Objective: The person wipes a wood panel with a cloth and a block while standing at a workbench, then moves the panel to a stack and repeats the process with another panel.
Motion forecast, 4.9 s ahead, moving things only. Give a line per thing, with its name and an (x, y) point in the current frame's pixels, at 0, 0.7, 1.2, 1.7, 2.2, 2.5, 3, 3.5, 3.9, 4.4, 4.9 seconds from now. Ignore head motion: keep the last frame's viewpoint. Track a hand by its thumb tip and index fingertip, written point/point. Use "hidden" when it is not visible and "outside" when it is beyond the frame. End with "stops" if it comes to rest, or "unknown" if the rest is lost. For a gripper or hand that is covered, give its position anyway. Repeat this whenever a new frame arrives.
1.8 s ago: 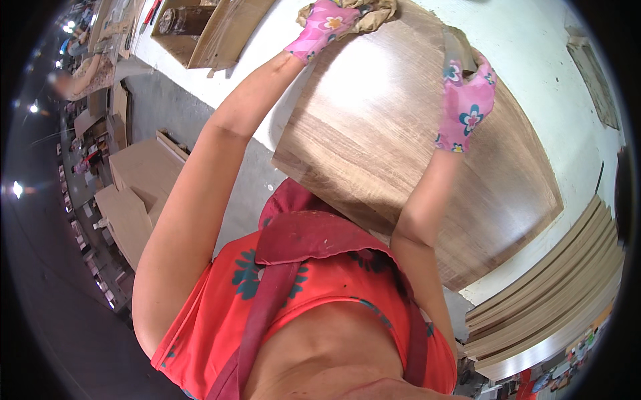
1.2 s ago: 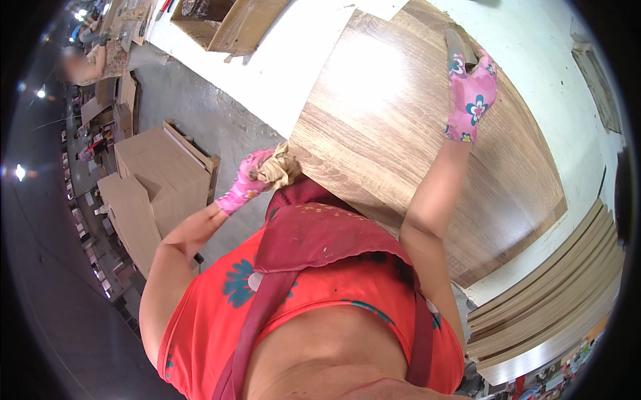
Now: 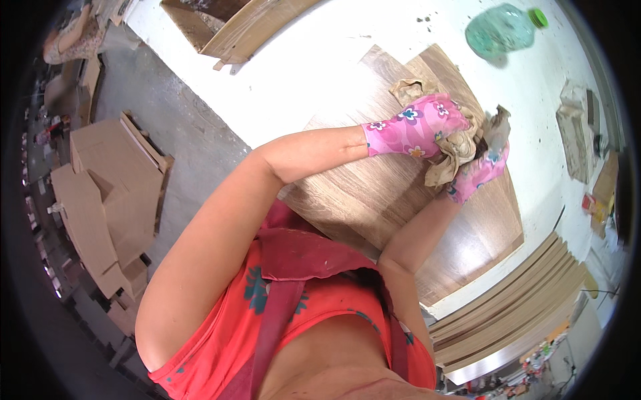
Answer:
crumpled beige cloth: (451, 145) (397, 55) (352, 91) (305, 140) (362, 62) (329, 95) (265, 205) (369, 84) (379, 73) (473, 150) (511, 217)
small sanding block: (496, 128) (486, 119) (476, 112) (469, 113) (467, 107) (467, 103) (466, 100) (488, 119) (488, 246) (470, 279) (470, 289)
left hand: (439, 143)/(468, 125) (382, 67)/(386, 32) (342, 115)/(333, 68) (294, 160)/(285, 138) (348, 78)/(347, 52) (327, 125)/(319, 99) (258, 232)/(257, 201) (365, 85)/(379, 60) (377, 78)/(388, 54) (472, 162)/(490, 143) (510, 218)/(521, 223)
right hand: (498, 138)/(501, 128) (486, 122)/(489, 117) (476, 115)/(483, 112) (467, 119)/(480, 110) (466, 117)/(480, 109) (467, 113)/(481, 107) (463, 109)/(478, 105) (493, 121)/(493, 108) (485, 249)/(494, 243) (463, 281)/(473, 285) (464, 289)/(471, 294)

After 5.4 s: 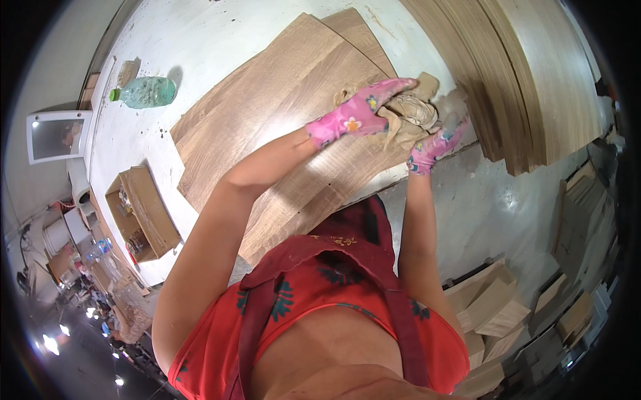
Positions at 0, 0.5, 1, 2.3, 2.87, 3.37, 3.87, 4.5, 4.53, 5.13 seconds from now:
crumpled beige cloth: (406, 113) (361, 109) (377, 130) (438, 150) (363, 100) (314, 44) (416, 111) (359, 123) (363, 121) (307, 14)
small sanding block: (452, 108) (414, 84) (359, 82) (252, 53) (247, 56) (237, 55) (238, 53) (249, 48) stops
left hand: (401, 130)/(416, 87) (319, 138)/(338, 92) (355, 113)/(342, 67) (258, 55)/(245, 51) (257, 60)/(242, 56) (241, 60)/(231, 55) (245, 60)/(234, 52) (254, 58)/(235, 52) (257, 58)/(237, 51) (257, 57)/(241, 48)
right hand: (451, 115)/(461, 108) (408, 113)/(428, 89) (371, 110)/(384, 84) (451, 145)/(453, 129) (370, 113)/(372, 81) (316, 34)/(334, 24) (424, 134)/(445, 119) (376, 153)/(379, 130) (381, 154)/(384, 131) (318, 22)/(330, 22)

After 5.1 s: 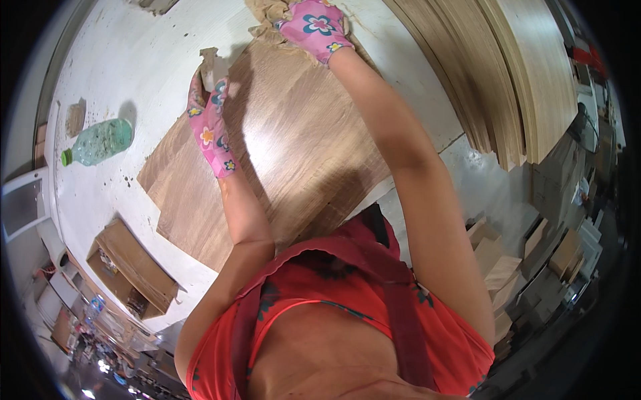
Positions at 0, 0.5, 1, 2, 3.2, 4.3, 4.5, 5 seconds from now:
crumpled beige cloth: (272, 18) (417, 107) (375, 119) (317, 189) (377, 148) (261, 257) (390, 148) (401, 208)
small sanding block: (212, 68) (200, 73) (204, 66) (177, 124) hidden (160, 178) (162, 234) (175, 235)
wood-grain panel: (280, 140) (280, 140) (280, 140) (259, 180) (266, 194) (277, 181) (256, 199) (272, 218)
left hand: (222, 78)/(200, 69) (212, 81)/(196, 68) (212, 75)/(201, 62) (187, 140)/(169, 126) (206, 146)/(191, 127) (168, 181)/(152, 171) (172, 240)/(159, 228) (178, 245)/(171, 230)
right hand: (287, 27)/(299, 24) (422, 138)/(433, 121) (368, 146)/(378, 128) (318, 195)/(338, 172) (376, 140)/(390, 124) (279, 246)/(271, 235) (395, 153)/(419, 138) (404, 207)/(408, 192)

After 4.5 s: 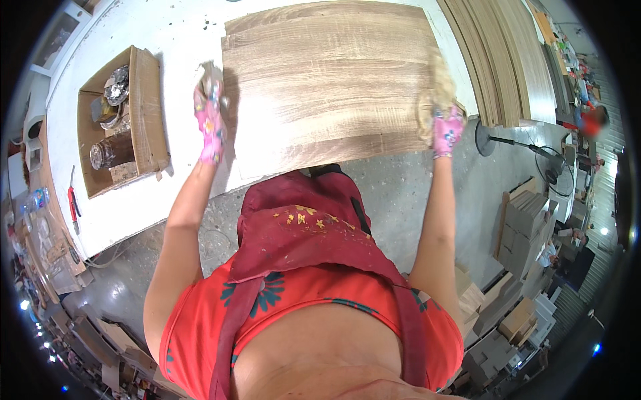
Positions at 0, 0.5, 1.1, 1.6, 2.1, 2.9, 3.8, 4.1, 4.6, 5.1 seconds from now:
crumpled beige cloth: (437, 98) (429, 158) (470, 194) (530, 203) (539, 157) (499, 144) (312, 121) (326, 112) (318, 105) (364, 90)
small sanding block: (210, 79) (213, 96) (225, 19) (507, 5) (517, 47) (322, 39) (238, 80) (292, 57) (340, 46) (272, 109)
wood-grain panel: (325, 92) (329, 116) (417, 86) (524, 87) (533, 72) (528, 44) stops
left hand: (221, 84)/(206, 77) (214, 102)/(207, 94) (225, 41)/(222, 26) (513, 10)/(505, 8) (515, 53)/(511, 32) (323, 45)/(305, 37) (259, 81)/(221, 82) (311, 68)/(267, 57) (328, 98)/(288, 69) (364, 112)/(363, 84)
right hand: (436, 107)/(452, 106) (430, 160)/(432, 153) (475, 196)/(472, 189) (531, 194)/(537, 189) (542, 162)/(537, 151) (508, 156)/(509, 139) (334, 120)/(323, 102) (323, 72)/(313, 47) (356, 38)/(319, 50) (282, 119)/(273, 93)

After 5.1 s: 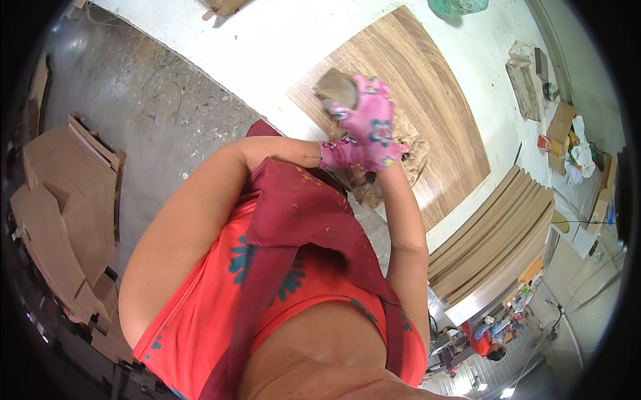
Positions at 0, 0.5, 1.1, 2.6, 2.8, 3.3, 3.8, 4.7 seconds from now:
crumpled beige cloth: (396, 160) (394, 157) (367, 170) (356, 148) (357, 141) (304, 61) (390, 22) (280, 77)
small sanding block: (337, 88) (325, 62) (362, 37) (337, 52) (432, 34) (454, 63) (450, 59) (449, 55)
left hand: (376, 169)/(401, 156) (374, 162)/(398, 155) (377, 166)/(400, 161) (352, 166)/(369, 158) (347, 150)/(364, 133) (310, 79)/(321, 55) (406, 8)/outside (276, 80)/(286, 61)
right hand: (332, 103)/(352, 80) (317, 72)/(343, 59) (350, 40)/(376, 42) (331, 59)/(350, 50) (428, 34)/(449, 37) (450, 63)/(462, 67) (446, 62)/(458, 64) (446, 58)/(458, 60)

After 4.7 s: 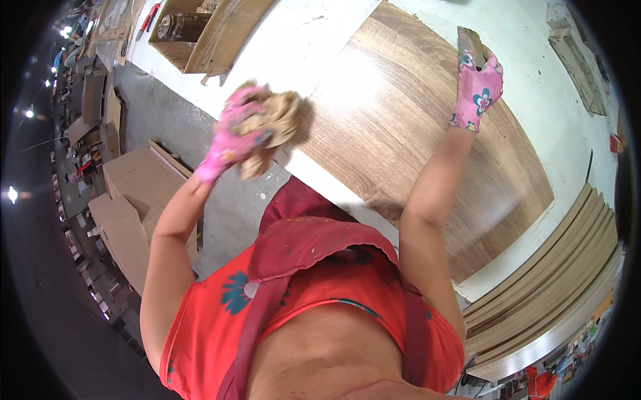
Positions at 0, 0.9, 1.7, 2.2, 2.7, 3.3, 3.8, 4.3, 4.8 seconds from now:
crumpled beige cloth: (272, 125) (355, 50) (337, 111) (365, 106) (362, 103) (352, 96) (355, 87) (350, 78) (359, 83)
small sanding block: (471, 46) (472, 48) (426, 30) (419, 21) (551, 184) (545, 199) (470, 264) (457, 282) (453, 280)
left hand: (267, 130)/(270, 111) (372, 35)/(365, 10) (336, 121)/(352, 96) (380, 120)/(398, 102) (370, 112)/(386, 93) (358, 94)/(374, 79) (358, 86)/(373, 69) (354, 75)/(366, 57) (366, 81)/(378, 62)
right hand: (467, 51)/(484, 48) (470, 53)/(488, 53) (410, 32)/(445, 31) (414, 22)/(438, 26) (548, 179)/(556, 195) (544, 201)/(550, 205) (464, 266)/(478, 266) (446, 280)/(462, 285) (444, 273)/(454, 282)

